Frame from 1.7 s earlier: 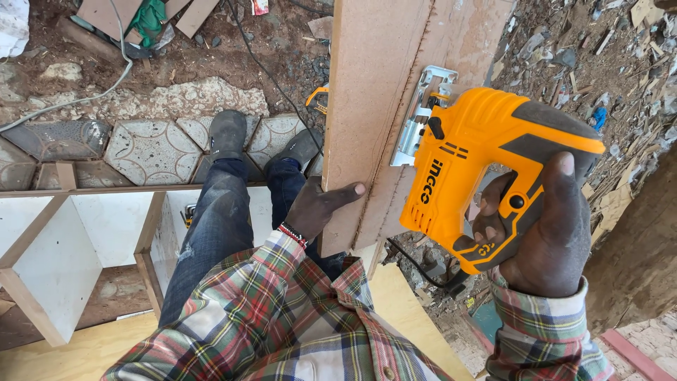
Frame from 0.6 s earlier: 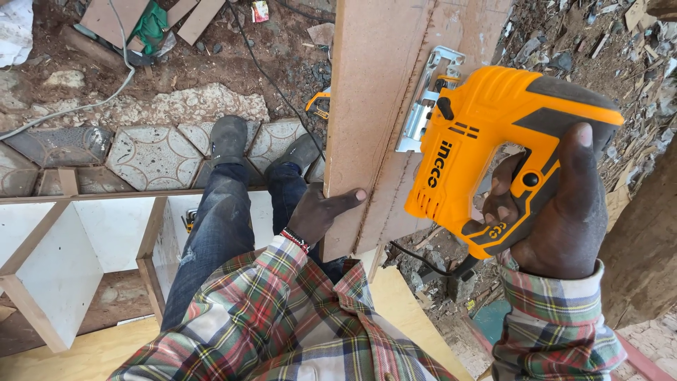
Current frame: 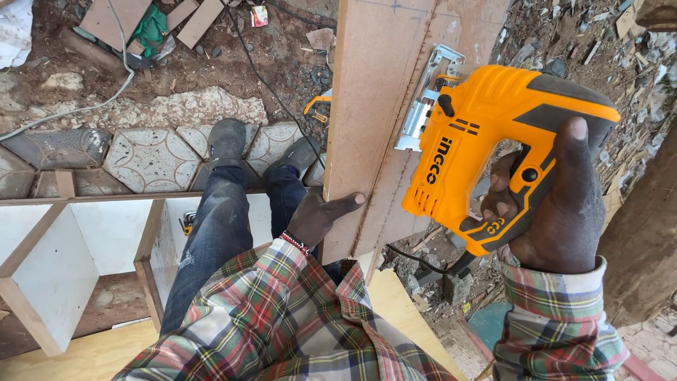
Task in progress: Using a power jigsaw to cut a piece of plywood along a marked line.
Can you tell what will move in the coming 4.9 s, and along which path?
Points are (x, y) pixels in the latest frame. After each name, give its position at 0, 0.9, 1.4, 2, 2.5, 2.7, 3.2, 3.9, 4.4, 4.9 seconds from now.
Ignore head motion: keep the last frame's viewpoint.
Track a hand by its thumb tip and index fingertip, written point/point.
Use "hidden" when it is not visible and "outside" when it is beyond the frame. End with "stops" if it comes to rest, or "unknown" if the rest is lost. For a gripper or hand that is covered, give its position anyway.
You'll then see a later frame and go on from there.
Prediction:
orange INGCO jigsaw: (491, 134) (489, 129) (488, 140) (540, 176) (497, 308) (456, 319) (457, 294) (455, 288) stops
left hand: (356, 209)/(361, 194) (340, 204)/(364, 195) (354, 201)/(364, 194) (348, 195)/(357, 183) (353, 233)/(346, 207) (357, 268)/(360, 248) (392, 242)/(379, 234) (396, 238)/(392, 237) (393, 240)/(390, 235) (391, 240)/(375, 259)
right hand: (574, 125)/(535, 100) (585, 114)/(511, 112) (562, 132)/(562, 86) (659, 213)/(612, 148) (536, 358)/(515, 306) (477, 350)/(473, 308) (477, 327)/(475, 285) (476, 318)/(463, 285) stops

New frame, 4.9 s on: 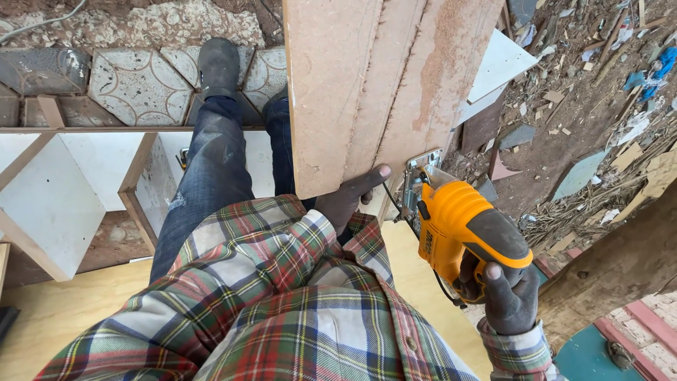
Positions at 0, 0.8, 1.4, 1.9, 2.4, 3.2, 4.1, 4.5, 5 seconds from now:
orange INGCO jigsaw: (462, 229) (459, 225) (458, 221) (460, 217) (461, 213) (464, 205) (469, 197) (471, 192) (474, 187)
left hand: (388, 168)/(369, 193) (384, 168)/(383, 166) (382, 167)/(382, 166) (381, 167)/(387, 168) (380, 166)/(380, 166) (380, 167)/(381, 166) (383, 167)/(375, 182) (379, 166)/(379, 163) (378, 166)/(380, 164)
right hand: (490, 262)/(480, 222) (490, 257)/(480, 219) (491, 254)/(480, 216) (495, 252)/(482, 221) (499, 247)/(486, 213) (504, 236)/(489, 199) (513, 228)/(502, 191) (514, 223)/(501, 190) (519, 215)/(502, 183)

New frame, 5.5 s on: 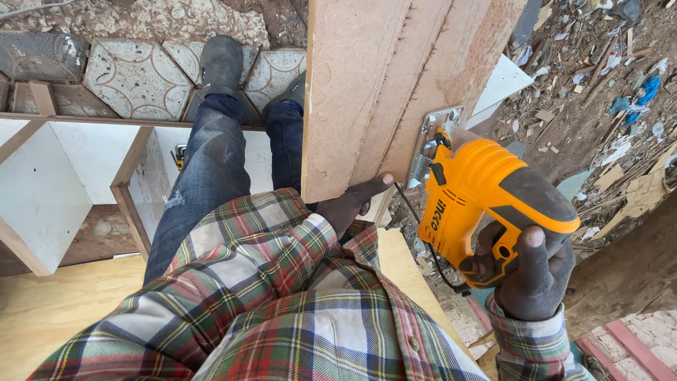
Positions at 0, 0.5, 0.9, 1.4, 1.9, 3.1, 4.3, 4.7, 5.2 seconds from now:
orange INGCO jigsaw: (483, 197) (488, 190) (491, 184) (498, 174) (502, 165) (522, 144) (532, 131) (539, 123) (544, 113)
right hand: (530, 229)/(512, 192) (538, 220)/(513, 192) (545, 214)/(524, 175) (553, 203)/(533, 167) (566, 191)/(528, 170) (577, 168)/(556, 132) (553, 160)/(560, 118) (592, 142)/(565, 104) (604, 129)/(576, 94)

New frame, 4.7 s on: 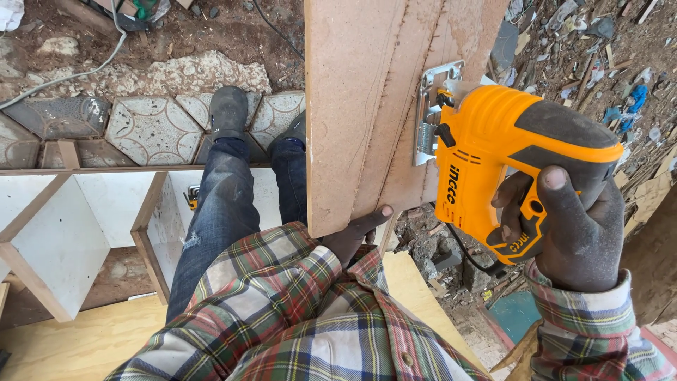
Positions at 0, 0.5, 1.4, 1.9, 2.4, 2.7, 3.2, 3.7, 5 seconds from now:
orange INGCO jigsaw: (505, 156) (507, 148) (518, 129) (521, 121) (527, 107) (531, 100) (537, 86) (543, 70) (549, 53)
right hand: (547, 171)/(526, 138) (555, 160)/(533, 129) (569, 135)/(552, 103) (577, 123)/(554, 93) (591, 104)/(566, 73) (593, 95)/(565, 68) (604, 80)/(576, 52) (614, 55)/(576, 39) (619, 29)/(590, 10)

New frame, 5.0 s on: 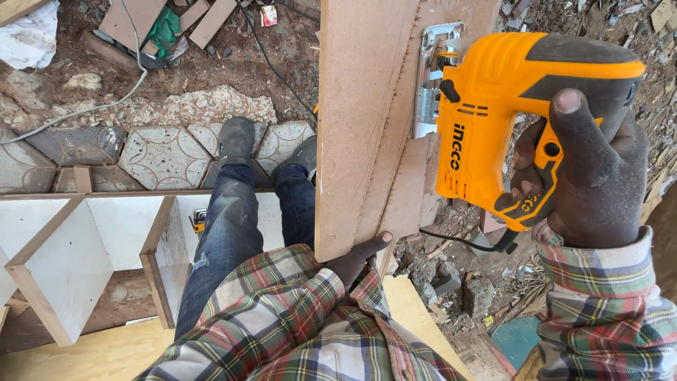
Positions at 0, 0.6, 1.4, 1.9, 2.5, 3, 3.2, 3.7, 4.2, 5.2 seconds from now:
orange INGCO jigsaw: (515, 107) (519, 101) (520, 97) (519, 106) (539, 199) (498, 346) (504, 347) (497, 316) (482, 291) (485, 282)
narrow tapered plywood offcut: (408, 182) (411, 179) (412, 179) (413, 181) (291, 242) outside hidden hidden hidden hidden
left hand: (391, 234)/(370, 263) (390, 235)/(373, 259) (392, 238)/(373, 265) (394, 241)/(378, 267) (320, 228)/(320, 234) (260, 217)/(274, 208) (319, 272)/(341, 255) (438, 234)/(406, 223) (429, 216)/(410, 209) (428, 225)/(413, 208)
right hand: (563, 94)/(546, 74) (564, 88)/(543, 78) (562, 87)/(539, 75) (561, 95)/(540, 73) (572, 220)/(555, 175) (514, 374)/(510, 346) (519, 372)/(518, 340) (507, 345)/(506, 300) (497, 320)/(493, 283) (484, 316)/(504, 279)

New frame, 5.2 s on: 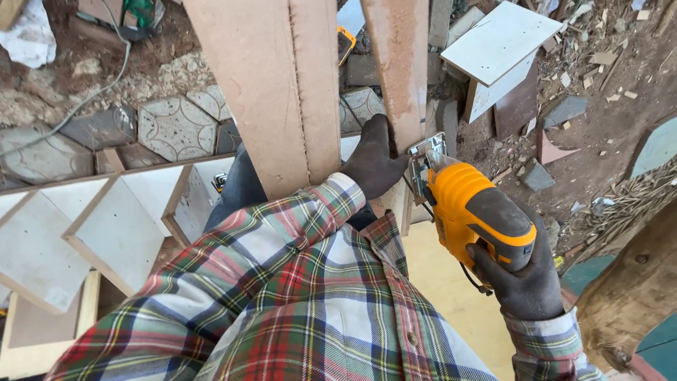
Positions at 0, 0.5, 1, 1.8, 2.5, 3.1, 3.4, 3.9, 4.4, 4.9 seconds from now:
orange INGCO jigsaw: (475, 210) (480, 207) (484, 204) (482, 199) (478, 198) (473, 197) (475, 196) (473, 192) (471, 187) (471, 183)
right hand: (473, 248)/(500, 203) (482, 239)/(497, 199) (491, 236)/(497, 206) (487, 232)/(495, 204) (482, 231)/(486, 215) (474, 233)/(475, 199) (487, 224)/(480, 194) (492, 215)/(486, 197) (493, 208)/(488, 185) (494, 203)/(493, 178)

